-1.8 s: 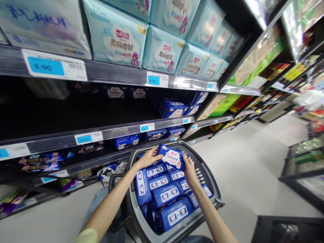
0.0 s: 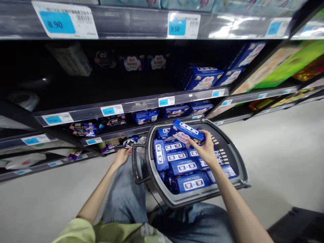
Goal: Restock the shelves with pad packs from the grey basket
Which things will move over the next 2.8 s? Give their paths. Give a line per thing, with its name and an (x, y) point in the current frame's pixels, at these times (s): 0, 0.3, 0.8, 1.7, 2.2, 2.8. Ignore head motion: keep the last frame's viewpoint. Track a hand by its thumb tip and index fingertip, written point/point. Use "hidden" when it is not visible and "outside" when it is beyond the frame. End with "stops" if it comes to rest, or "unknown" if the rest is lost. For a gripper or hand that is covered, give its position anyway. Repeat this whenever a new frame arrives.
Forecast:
dark blue pad pack: (187, 133) (187, 132) (184, 131) (183, 133) (177, 135) (174, 137)
thin black cable: (153, 198) (129, 157) (73, 196) (74, 179) stops
left hand: (133, 149)/(133, 151) (127, 152)/(126, 161) (41, 186)/(34, 195) (166, 129)/(164, 121) (166, 134)/(164, 122) (167, 138)/(164, 127)
right hand: (190, 139)/(199, 131) (189, 138)/(198, 130) (185, 137)/(194, 129) (190, 134)/(195, 129) (190, 133)/(188, 128) (186, 135)/(185, 128)

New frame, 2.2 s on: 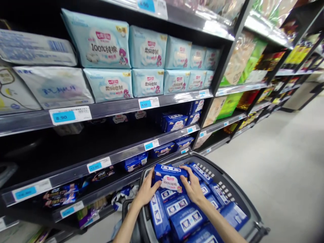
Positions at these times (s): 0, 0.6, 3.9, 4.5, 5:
left hand: (159, 180)/(155, 166) (160, 185)/(155, 172) (179, 131)/(186, 125) (172, 178)/(179, 177) (169, 178)/(178, 173)

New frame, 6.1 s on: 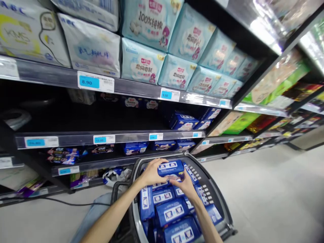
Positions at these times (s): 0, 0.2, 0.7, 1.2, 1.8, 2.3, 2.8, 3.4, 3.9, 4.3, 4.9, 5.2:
dark blue pad pack: (171, 169) (173, 173) (172, 165) (169, 163) (169, 165) (171, 166) (168, 170) (169, 168) (167, 164) stops
left hand: (166, 177)/(169, 163) (170, 174)/(167, 159) (168, 166)/(166, 162) (163, 162)/(162, 161) (165, 165)/(163, 162) (171, 176)/(159, 156) (169, 182)/(164, 156) (170, 179)/(167, 159) (168, 167)/(163, 154) (160, 158)/(161, 155) stops
right hand: (170, 179)/(176, 165) (175, 175)/(177, 166) (183, 167)/(180, 167) (178, 166)/(177, 166) (178, 167)/(178, 168) (178, 168)/(181, 167) (165, 183)/(173, 165) (169, 181)/(178, 163) (171, 175)/(178, 164) (172, 174)/(179, 163) stops

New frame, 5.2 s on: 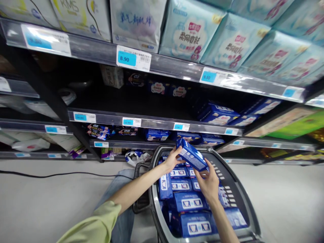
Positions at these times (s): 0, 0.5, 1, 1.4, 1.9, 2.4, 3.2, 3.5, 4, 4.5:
left hand: (182, 147)/(184, 147) (179, 145)/(179, 141) (175, 143)/(182, 147) (175, 144)/(181, 148) (175, 145)/(179, 148) (193, 168)/(189, 145) (187, 155)/(187, 146) (179, 147)/(179, 141) (183, 148)/(181, 142) (185, 149)/(182, 143)
right hand: (196, 168)/(205, 159) (196, 167)/(204, 158) (195, 167)/(203, 158) (194, 167)/(203, 159) (194, 166)/(202, 158) (189, 169)/(198, 164) unknown

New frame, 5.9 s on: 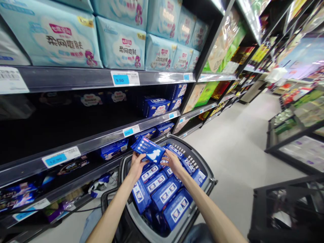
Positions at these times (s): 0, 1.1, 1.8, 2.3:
dark blue pad pack: (149, 150) (167, 163) (157, 160) (155, 155)
left hand: (146, 154)/(142, 147) (156, 172)/(170, 167) (154, 159)/(146, 147) (148, 154)/(143, 151)
right hand: (166, 150)/(162, 151) (167, 151)/(167, 148) (161, 156)/(161, 148) (160, 155)/(164, 145)

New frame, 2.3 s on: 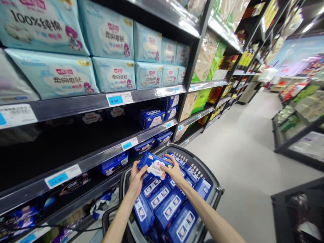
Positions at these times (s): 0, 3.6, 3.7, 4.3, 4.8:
left hand: (147, 166)/(143, 163) (145, 106)/(142, 99) (144, 109)/(140, 102) (163, 186)/(165, 184) (163, 194)/(164, 190)
right hand: (160, 166)/(164, 155) (166, 181)/(162, 179) (166, 180)/(162, 179) (166, 181)/(163, 180) (167, 180)/(165, 179)

